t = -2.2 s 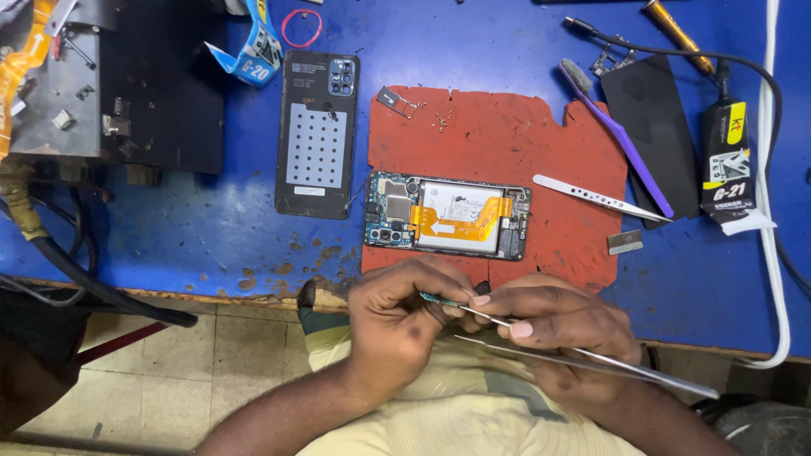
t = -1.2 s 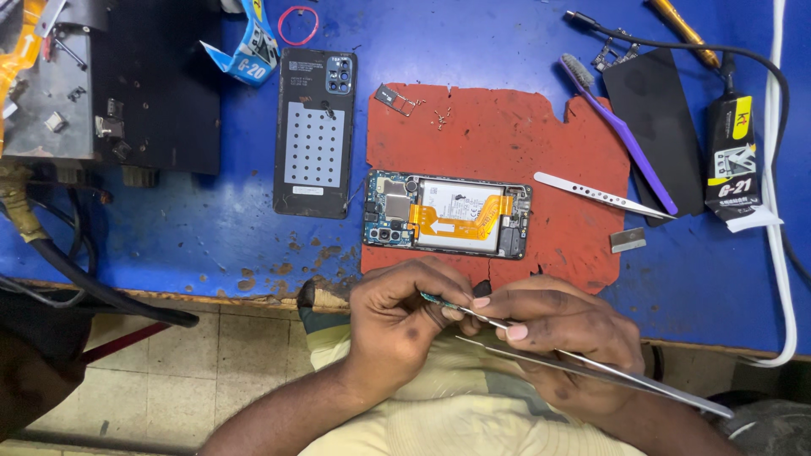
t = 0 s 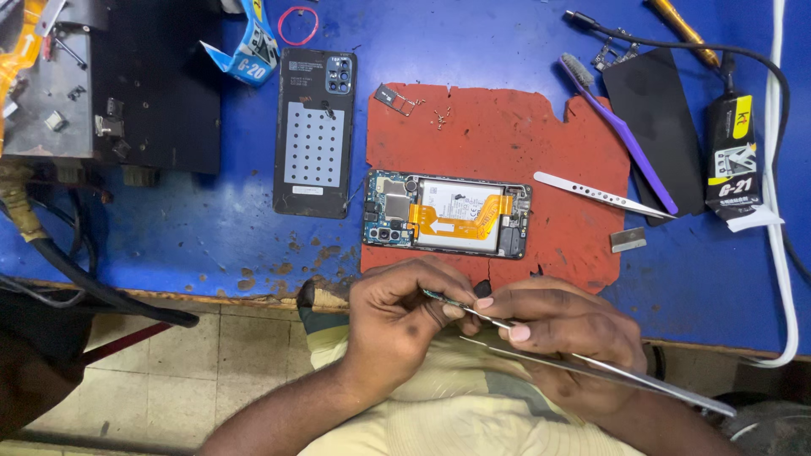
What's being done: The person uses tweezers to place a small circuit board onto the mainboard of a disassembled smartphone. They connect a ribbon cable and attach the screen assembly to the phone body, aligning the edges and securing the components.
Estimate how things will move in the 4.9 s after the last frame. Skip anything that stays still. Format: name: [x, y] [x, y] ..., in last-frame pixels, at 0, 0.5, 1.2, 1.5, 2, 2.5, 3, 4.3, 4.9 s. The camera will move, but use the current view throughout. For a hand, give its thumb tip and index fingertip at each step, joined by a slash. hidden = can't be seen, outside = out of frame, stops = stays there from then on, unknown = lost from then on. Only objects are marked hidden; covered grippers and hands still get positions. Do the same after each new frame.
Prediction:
small green circuit board: [442, 298] [444, 300] [440, 294] [442, 299] [446, 295] [444, 282] [447, 271] [452, 294] [442, 297]
long plain metal tweezers: [598, 369] [577, 395] [577, 397] [583, 382] [578, 392] [633, 330] [629, 318] [567, 395] [565, 392]
left hand: [458, 297]/[467, 300] [460, 298]/[470, 298] [459, 297]/[466, 293] [457, 298]/[464, 294] [463, 299]/[471, 293] [454, 290]/[466, 271] [437, 272]/[451, 244] [447, 293]/[439, 292] [460, 292]/[441, 291]
right hand: [500, 363]/[523, 330] [486, 348]/[504, 333] [491, 350]/[513, 333] [502, 358]/[507, 331] [506, 347]/[528, 329] [550, 307]/[579, 293] [552, 299]/[578, 281] [483, 333]/[495, 322] [477, 340]/[482, 324]

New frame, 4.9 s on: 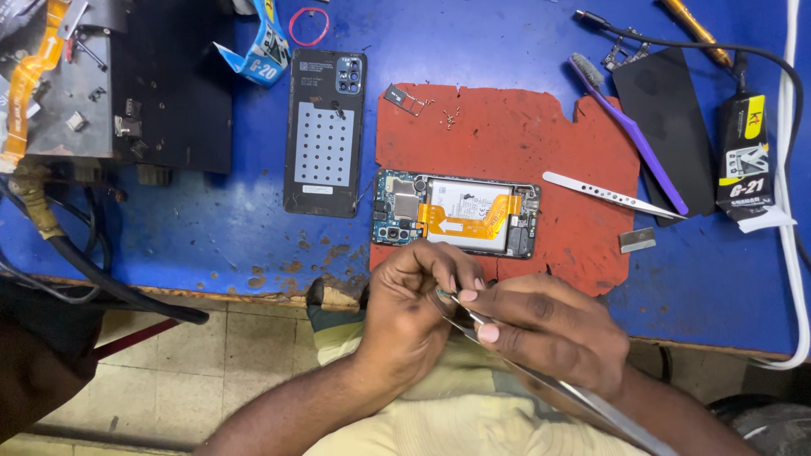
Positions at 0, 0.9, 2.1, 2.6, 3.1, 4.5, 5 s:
small green circuit board: [447, 295] [462, 312] [463, 287] [463, 287] [455, 295] [459, 291] [449, 302]
long plain metal tweezers: [570, 390] [601, 336] [584, 384] [578, 384] [571, 394] [579, 388] [587, 350]
left hand: [465, 290]/[446, 289] [453, 297]/[457, 284] [451, 283]/[441, 279] [454, 281]/[444, 281] [449, 277]/[443, 288] stops
right hand: [482, 338]/[486, 322] [535, 331]/[530, 316] [488, 334]/[509, 320] [494, 327]/[503, 316] [477, 343]/[491, 319] [491, 345]/[502, 324] [528, 356]/[514, 327]

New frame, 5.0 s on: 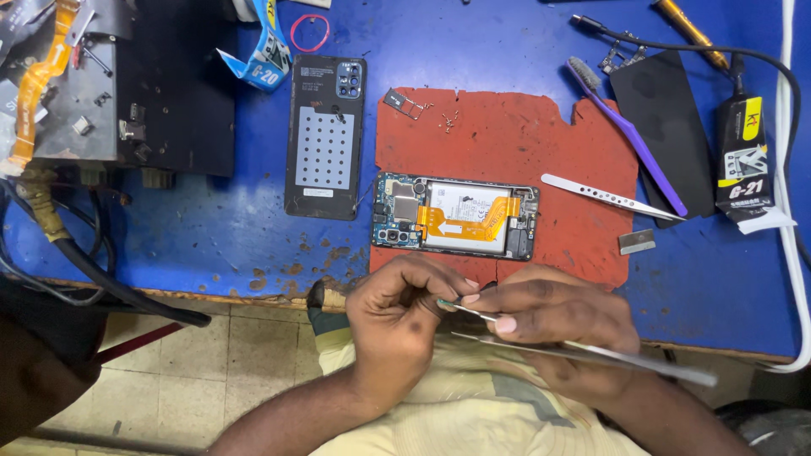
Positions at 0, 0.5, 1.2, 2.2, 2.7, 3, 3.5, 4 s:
small green circuit board: [449, 304] [459, 293] [458, 297] [458, 296] [448, 301] [462, 294] hidden hidden
long plain metal tweezers: [585, 351] [582, 372] [553, 403] [579, 379] [578, 357] [620, 305] [619, 248] [619, 203]
left hand: [446, 285]/[444, 294] [448, 281]/[445, 286] [450, 288]/[445, 291] [447, 284]/[448, 290] [446, 287]/[448, 292] [451, 281]/[446, 282] [473, 339]/[498, 336] [535, 381]/[565, 390]
right hand: [527, 358]/[512, 328] [493, 349]/[500, 323] [478, 342]/[485, 336] [490, 339]/[509, 322] [509, 351]/[508, 325] [554, 314]/[562, 295] [656, 224]/[664, 203] [651, 225]/[660, 205]

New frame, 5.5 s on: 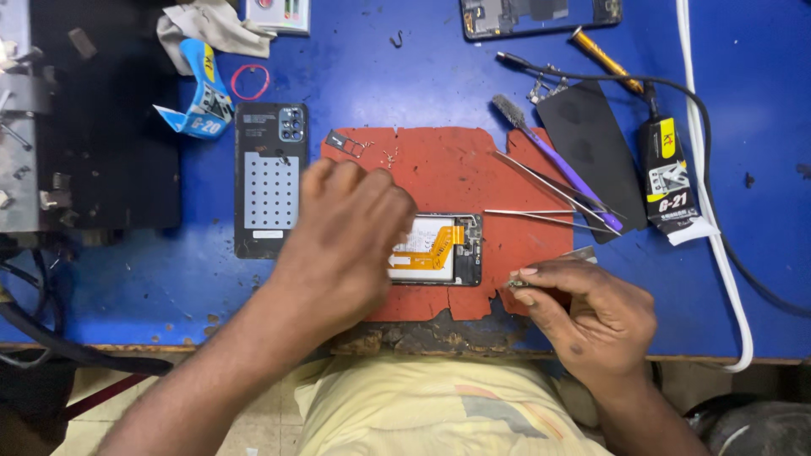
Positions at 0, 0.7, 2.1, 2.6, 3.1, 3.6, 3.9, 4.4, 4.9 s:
purple toothbrush: [559, 163] [559, 163] [558, 229] [535, 235] [534, 234] [536, 238] [540, 242] [560, 256] [536, 252]
left hand: [393, 230]/[400, 224] [443, 309]/[453, 251] [436, 295]/[458, 247] [432, 285]/[454, 245] stops
right hand: [523, 290]/[532, 274] [510, 304]/[515, 280] [560, 252]/[560, 243] [533, 259]/[529, 243] [537, 258]/[530, 243] [539, 265]/[535, 250] [544, 267]/[540, 251] [554, 273]/[558, 262] [532, 270]/[531, 254]

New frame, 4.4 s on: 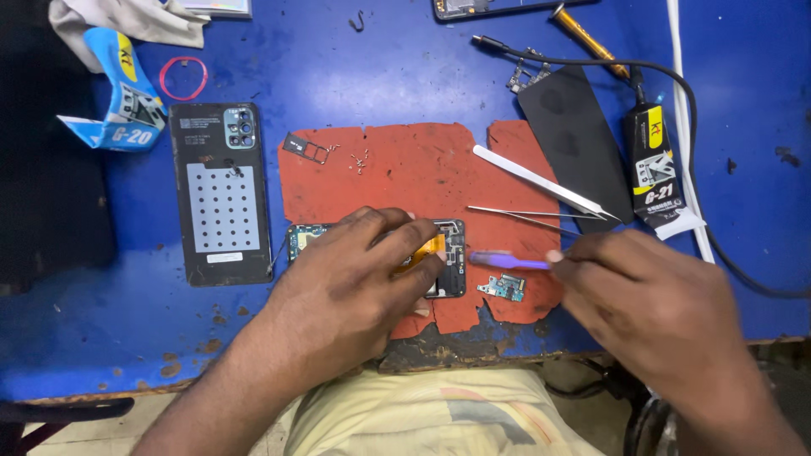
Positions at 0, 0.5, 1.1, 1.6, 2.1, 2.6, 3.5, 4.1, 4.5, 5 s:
perforated metal tweezers: [532, 217] [532, 217] [532, 217] [532, 217] [532, 217] [532, 217] [559, 269] [548, 280] [533, 284] [542, 269]
purple toothbrush: [558, 266] [531, 263] [549, 253] [536, 250] [534, 258] [608, 172] [626, 165] stops
opened smartphone body with orange ribbon cable: [378, 258] [375, 260] [376, 259] [376, 260] [375, 262] [376, 265] stops
left hand: [415, 308]/[434, 264] [415, 310]/[434, 263] [414, 308]/[433, 263] [409, 307]/[433, 264] [415, 311]/[434, 266] [402, 314]/[434, 269] [392, 312]/[427, 275] [402, 313]/[424, 276] [394, 308]/[426, 269] [401, 311]/[426, 273]
right hand: [548, 279]/[553, 268] [524, 279]/[524, 261] [543, 268]/[546, 262] [532, 273]/[532, 257] [538, 276]/[537, 257] [594, 203]/[605, 178] [515, 283]/[527, 261] [504, 274]/[522, 259] [488, 272]/[508, 269] [493, 267]/[510, 260]

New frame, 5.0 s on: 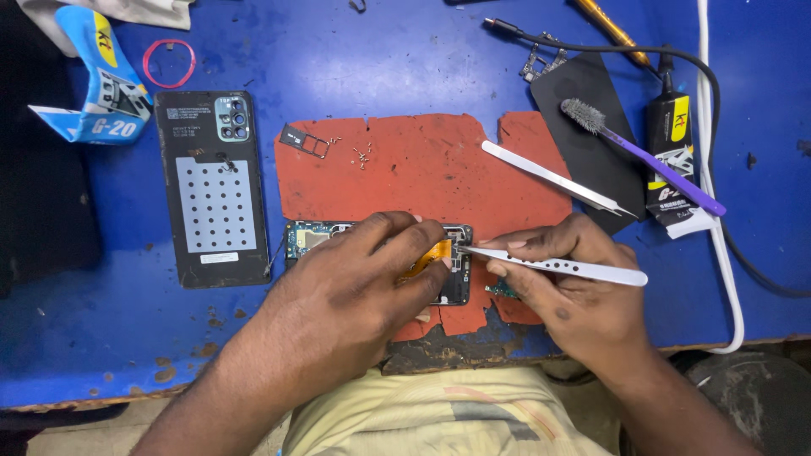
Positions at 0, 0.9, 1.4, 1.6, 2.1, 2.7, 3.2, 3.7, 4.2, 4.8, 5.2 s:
small green circuit board: [502, 289] [502, 289] [502, 289] [502, 289] [513, 295] [777, 142] [535, 98] [494, 137] [478, 153] [469, 168] [460, 171]
perforated metal tweezers: [558, 265] [723, 228] [587, 221] [578, 213] [575, 221] [575, 221] [575, 221] [575, 221] hidden hidden hidden
opened smartphone body with orange ribbon cable: [379, 263] [387, 264] [402, 276] [404, 278] [393, 242] [417, 242] [416, 231] [421, 242] [433, 242] stops
left hand: [408, 307]/[436, 268] [423, 328]/[446, 257] [433, 322]/[457, 223] [441, 310]/[435, 247] [434, 216]/[409, 106] [449, 234]/[458, 161] [439, 239]/[458, 164] [446, 245]/[464, 175] [459, 247]/[473, 179] [463, 249]/[477, 177] [465, 246]/[480, 173]
right hand: [506, 262]/[525, 255] [646, 244]/[665, 219] [571, 251]/[601, 222] [569, 246]/[601, 212] [527, 325]/[529, 296] outside [543, 132]/[602, 57] [524, 162]/[527, 109] [517, 168]/[515, 128] [512, 178]/[502, 137] [503, 185]/[492, 151]

